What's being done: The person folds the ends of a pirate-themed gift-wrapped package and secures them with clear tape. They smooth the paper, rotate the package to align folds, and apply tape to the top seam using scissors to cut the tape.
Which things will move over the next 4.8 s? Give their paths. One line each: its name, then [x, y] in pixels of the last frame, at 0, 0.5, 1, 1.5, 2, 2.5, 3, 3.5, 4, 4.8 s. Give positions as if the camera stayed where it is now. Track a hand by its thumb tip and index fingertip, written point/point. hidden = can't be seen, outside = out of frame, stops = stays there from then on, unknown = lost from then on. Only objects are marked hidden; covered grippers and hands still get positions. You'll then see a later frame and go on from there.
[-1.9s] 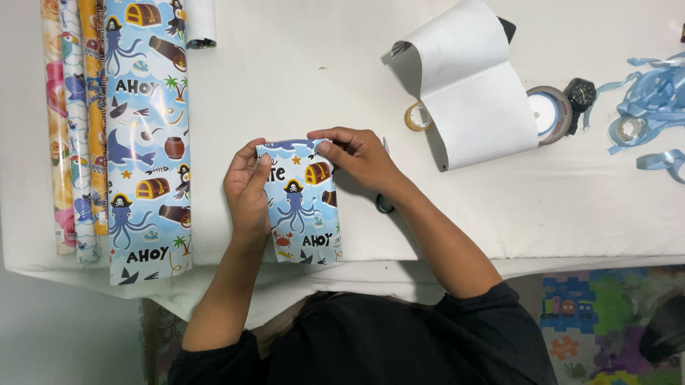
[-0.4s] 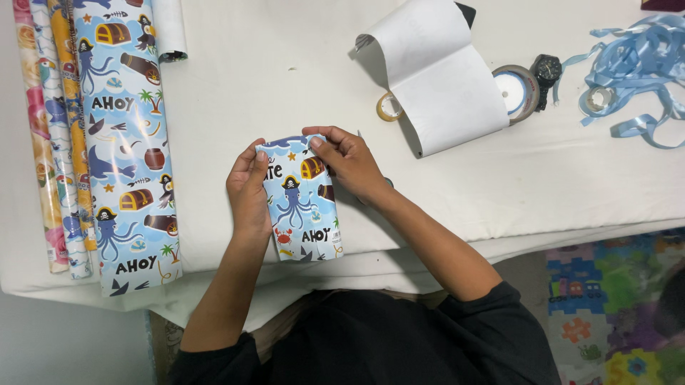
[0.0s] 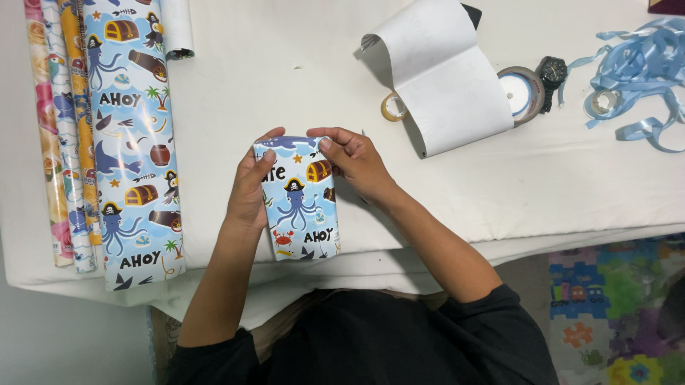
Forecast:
pirate-paper wrapped package: [300, 199] [302, 203] [304, 204] [289, 187] [293, 193] [290, 196] [294, 196] [296, 200] [285, 175] [296, 169]
small yellow-core clear tape roll: [394, 107] [394, 107] [394, 107] [389, 102] [335, 105] [325, 101] stops
left hand: [272, 152]/[281, 133] [270, 148]/[283, 144] [276, 152]/[282, 150] [253, 140]/[258, 139] [264, 148]/[268, 143] [269, 157]/[264, 137] [271, 143]/[274, 141] [275, 150]/[269, 137] [283, 176]/[283, 161] [297, 167]/[283, 144]
right hand: [321, 141]/[307, 137] [318, 145]/[306, 142] [322, 137]/[305, 143] [380, 121]/[387, 106] [339, 125]/[327, 110] [304, 140]/[305, 154] [307, 141]/[303, 130] [307, 140]/[302, 141] [304, 137]/[302, 124] [309, 144]/[301, 137]

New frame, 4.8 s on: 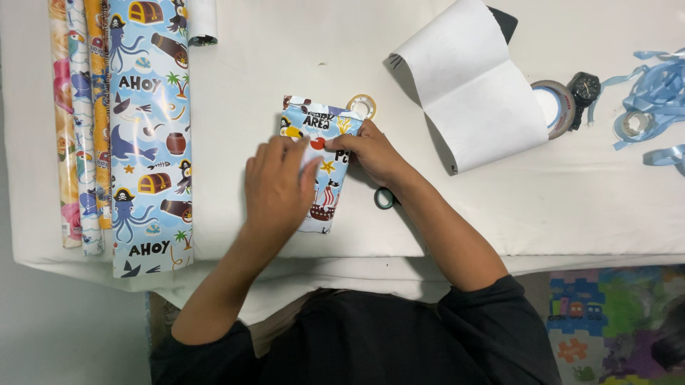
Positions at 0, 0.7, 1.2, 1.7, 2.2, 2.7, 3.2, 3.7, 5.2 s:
pirate-paper wrapped package: [315, 166] [316, 189] [317, 193] [317, 188] [316, 185] [314, 193] stops
left hand: [317, 164]/[306, 139] [287, 133]/[289, 131] [293, 140]/[293, 133] [290, 131]/[292, 124] [291, 131]/[297, 128] [293, 134]/[296, 134] [302, 153]/[298, 142] [304, 148]/[298, 143] [303, 147]/[305, 133]
right hand: [329, 142]/[322, 135] [337, 131]/[332, 128] [332, 133]/[328, 130] [332, 126]/[331, 123] [335, 123]/[331, 123] [336, 140]/[331, 138] [333, 144]/[333, 142] [326, 147]/[324, 135] [326, 148]/[331, 143]

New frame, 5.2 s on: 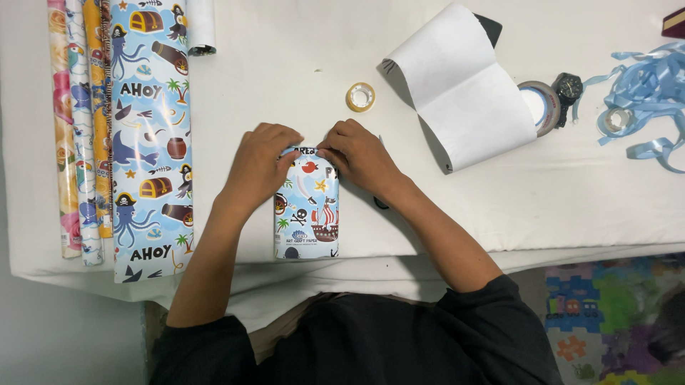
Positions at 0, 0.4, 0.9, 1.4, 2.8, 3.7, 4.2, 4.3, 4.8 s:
small yellow-core clear tape roll: [361, 97] [361, 97] [361, 97] [331, 110] [323, 151] [317, 146] stops
left hand: [297, 155]/[299, 142] [315, 159]/[314, 146] [304, 160]/[317, 144] [316, 154]/[313, 152] [316, 152]/[309, 152] [310, 145]/[305, 145] [315, 149]/[311, 136] [311, 148]/[308, 137] [309, 149]/[304, 124]
right hand: [320, 155]/[325, 151] [323, 153]/[325, 148] [341, 164]/[329, 151] [337, 117]/[341, 115] [336, 155]/[329, 157] [329, 145]/[317, 151] [324, 143]/[328, 157] [328, 146]/[324, 155] [326, 152]/[323, 157]

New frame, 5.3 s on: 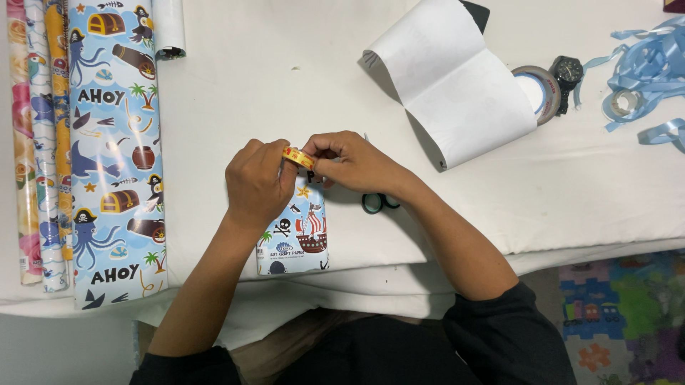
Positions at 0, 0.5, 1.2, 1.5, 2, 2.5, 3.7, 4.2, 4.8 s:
left hand: [295, 155]/[286, 145] [294, 154]/[286, 148] [291, 153]/[286, 145] [292, 154]/[287, 146] [292, 157]/[288, 149] [291, 159]/[289, 151] [290, 162]/[291, 153] [291, 165]/[289, 160] [293, 164]/[288, 161]
right hand: [308, 162]/[301, 169] [304, 160]/[302, 170] [308, 166]/[302, 156] [307, 169]/[303, 162] [317, 162]/[306, 161] [318, 172]/[317, 163] [320, 178]/[310, 165] [320, 174]/[312, 163] [317, 180]/[317, 167]

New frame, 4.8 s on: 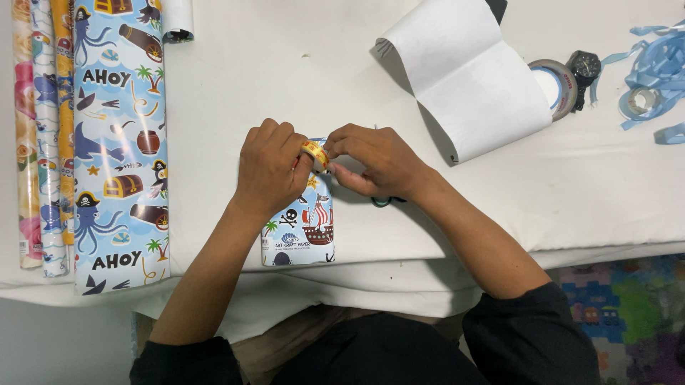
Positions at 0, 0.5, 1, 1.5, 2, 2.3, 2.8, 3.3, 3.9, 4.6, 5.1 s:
small yellow-core clear tape roll: [314, 153] [314, 151] [328, 144] [329, 142] [325, 138] stops
left hand: [308, 152]/[303, 150] [306, 152]/[299, 155] [319, 159]/[309, 133] [326, 156]/[316, 142] stops
right hand: [332, 169]/[333, 156] [325, 161]/[325, 160] [339, 154]/[335, 138] [341, 144]/[329, 124] [337, 139]/[332, 131] [338, 143]/[335, 133] [337, 138]/[341, 134] [334, 136]/[339, 132] [333, 132]/[333, 129] [332, 132]/[339, 128] [337, 125]/[344, 122]

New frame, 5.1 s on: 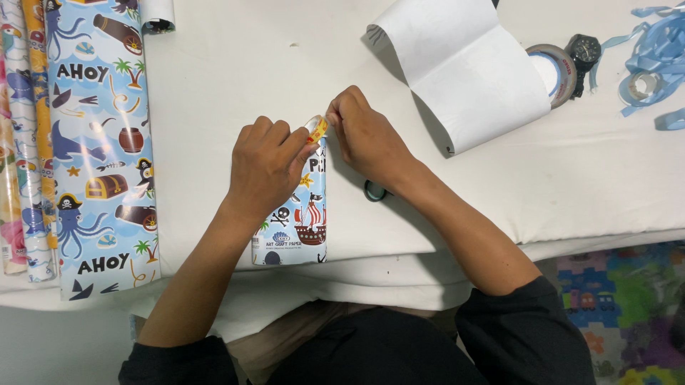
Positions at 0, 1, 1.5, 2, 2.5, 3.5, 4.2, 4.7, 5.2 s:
pirate-paper wrapped package: [291, 204] [291, 203] [292, 203] [292, 204] [292, 202] [293, 196] [302, 198] [343, 199] [353, 197]
small yellow-core clear tape roll: [317, 129] [316, 129] [320, 127] [317, 130] [309, 130] [342, 105] [307, 139] [303, 131] [292, 146]
left hand: [317, 146]/[306, 136] [317, 146]/[305, 135] [315, 145]/[308, 129] [310, 141]/[303, 129] [298, 132]/[295, 129] [282, 142]/[276, 113] [285, 144]/[281, 141] [294, 165]/[288, 165] [299, 168]/[295, 166]
right hand: [331, 118]/[338, 115] [329, 116]/[332, 123] [338, 110]/[338, 122] [340, 112]/[337, 120] [353, 95]/[337, 114] [348, 103]/[345, 112] [313, 135]/[307, 145] [304, 112]/[310, 132] [280, 131]/[304, 142]

